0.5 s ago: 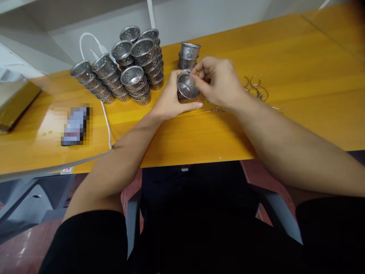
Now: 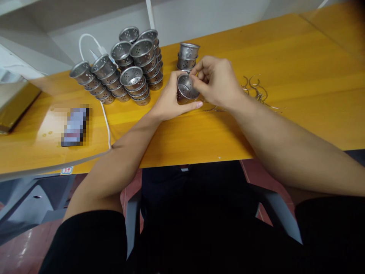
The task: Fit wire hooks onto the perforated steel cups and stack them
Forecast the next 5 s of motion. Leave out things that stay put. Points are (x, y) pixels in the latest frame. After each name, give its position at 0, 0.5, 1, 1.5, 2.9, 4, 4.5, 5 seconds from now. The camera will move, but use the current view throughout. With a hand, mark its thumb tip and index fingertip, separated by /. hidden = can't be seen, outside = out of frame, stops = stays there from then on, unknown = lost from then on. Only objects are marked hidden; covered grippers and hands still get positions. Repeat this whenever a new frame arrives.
perforated steel cup: (187, 87) (181, 87) (182, 86) (181, 83) (179, 80) (186, 74) (188, 71) (188, 71)
curved wire hook: (189, 78) (191, 85) (190, 86) (189, 83) (184, 82) hidden hidden hidden
left hand: (197, 106)/(187, 75) (191, 101)/(186, 79) (191, 103)/(186, 77) (189, 99)/(184, 70) (194, 89)/(183, 64) (186, 98)/(183, 75) (187, 91)/(182, 91) (185, 99)/(186, 83)
right hand: (178, 80)/(189, 81) (195, 94)/(192, 87) (191, 94)/(195, 86) (191, 91)/(190, 79) (182, 100)/(182, 90) (182, 86)/(186, 75) (186, 72)/(181, 56) (142, 98)/(136, 89)

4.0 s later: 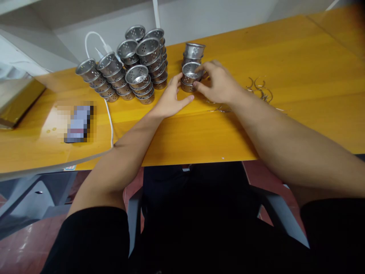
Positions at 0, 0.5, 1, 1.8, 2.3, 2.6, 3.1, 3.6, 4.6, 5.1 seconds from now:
perforated steel cup: (137, 75) (137, 75) (136, 77) (132, 60) (184, 70) (183, 75) stops
curved wire hook: hidden hidden hidden hidden hidden (214, 96) (216, 96) (215, 92) (223, 61) (219, 61)
left hand: (190, 97)/(187, 74) (191, 91)/(187, 90) (188, 99)/(190, 83) (193, 94)/(190, 88) (189, 91)/(182, 67) (186, 90)/(179, 63) (187, 93)/(180, 68) (187, 93)/(181, 69) (190, 94)/(180, 65) (189, 91)/(180, 62)
right hand: (187, 86)/(190, 75) (192, 71)/(187, 55) (146, 97)/(141, 87) (138, 77)/(142, 74) (185, 90)/(190, 87) (212, 75)/(205, 72) (222, 90)/(218, 93) (224, 89)/(215, 92) (214, 67)/(216, 66) (210, 61)/(214, 63)

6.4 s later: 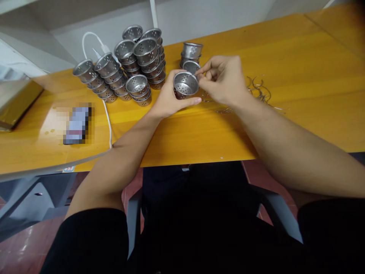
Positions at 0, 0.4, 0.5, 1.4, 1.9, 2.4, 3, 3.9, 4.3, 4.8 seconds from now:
perforated steel cup: (185, 84) (187, 86) (187, 86) (184, 83) (184, 83) (181, 82) (180, 81) (200, 52) (194, 63) (193, 62)
curved wire hook: (196, 76) (195, 78) (195, 78) (190, 83) (188, 84) (184, 84) (184, 82) hidden hidden hidden
left hand: (195, 102)/(187, 71) (199, 104)/(188, 75) (199, 103)/(189, 76) (195, 97)/(186, 75) (195, 95)/(186, 74) (190, 93)/(181, 71) (190, 91)/(180, 69) (188, 86)/(176, 53) (190, 94)/(184, 69) (189, 95)/(181, 69)
right hand: (187, 83)/(196, 80) (184, 83)/(195, 82) (184, 83)/(193, 81) (185, 89)/(196, 81) (182, 87)/(192, 82) (186, 86)/(189, 79) (185, 93)/(183, 86) (201, 62)/(202, 58) (198, 70)/(195, 66) (196, 73)/(196, 55)

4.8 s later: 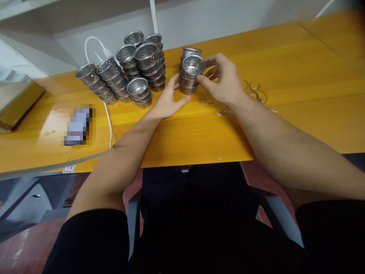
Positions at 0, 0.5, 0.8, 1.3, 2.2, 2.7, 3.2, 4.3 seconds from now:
perforated steel cup: (138, 88) (138, 88) (138, 88) hidden hidden (144, 86) hidden (187, 96)
left hand: (189, 98)/(181, 72) (189, 97)/(177, 67) (191, 94)/(179, 61) (177, 80)/(164, 67) (165, 90)/(147, 69) (156, 97)/(140, 77) unknown
right hand: (195, 77)/(195, 59) (223, 70)/(217, 59) (214, 99)/(212, 94) (215, 95)/(213, 97) stops

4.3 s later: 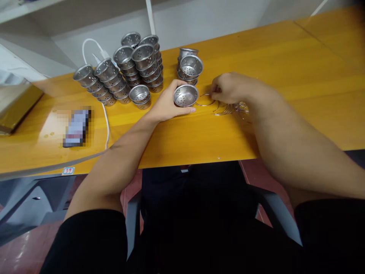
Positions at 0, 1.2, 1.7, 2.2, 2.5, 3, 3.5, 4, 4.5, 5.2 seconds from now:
perforated steel cup: (185, 96) (180, 89) (181, 87) (184, 89) (184, 89) (184, 89) (181, 89) (182, 88) (180, 89) (177, 84)
curved wire hook: (208, 94) (210, 72) (200, 69) (193, 80) (192, 80) (192, 80) (190, 88) (188, 90) (186, 90) (181, 84)
left hand: (195, 112)/(187, 87) (193, 105)/(183, 77) (193, 99)/(184, 77) (196, 104)/(185, 77) (196, 105)/(185, 76) (194, 106)/(184, 79) (188, 101)/(185, 81) (190, 101)/(184, 80) (190, 99)/(182, 79) (185, 97)/(177, 72)
right hand: (214, 95)/(212, 97) (215, 74)/(209, 74) (199, 70)/(201, 72) (192, 83)/(190, 85) (192, 84)/(191, 85) (186, 87)/(192, 84) (190, 96)/(193, 89) (185, 96)/(192, 89) (184, 97)/(190, 87) (186, 97)/(182, 86)

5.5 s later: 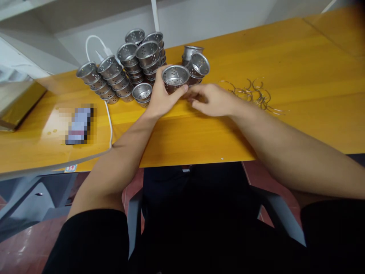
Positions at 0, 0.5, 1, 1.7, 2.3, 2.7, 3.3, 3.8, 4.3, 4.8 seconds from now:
perforated steel cup: (195, 75) (201, 69) (210, 61) stops
perforated steel cup: (199, 65) (207, 57) (216, 50) stops
perforated steel cup: (175, 78) (184, 88) (184, 90) (189, 77) (194, 79) stops
perforated steel cup: (193, 83) (198, 77) (205, 69) stops
tall stack of perforated steel cups: (151, 62) (151, 62) (151, 62) (151, 62) (151, 62) (151, 62) (156, 67) (156, 70) stops
left hand: (184, 89)/(173, 65) (190, 98)/(182, 81) (190, 99)/(181, 82) (184, 101)/(185, 89) (188, 105)/(190, 93) (180, 83)/(180, 75) (160, 70)/(152, 62) (167, 76)/(149, 43) (167, 79)/(149, 53) (162, 79)/(149, 58)

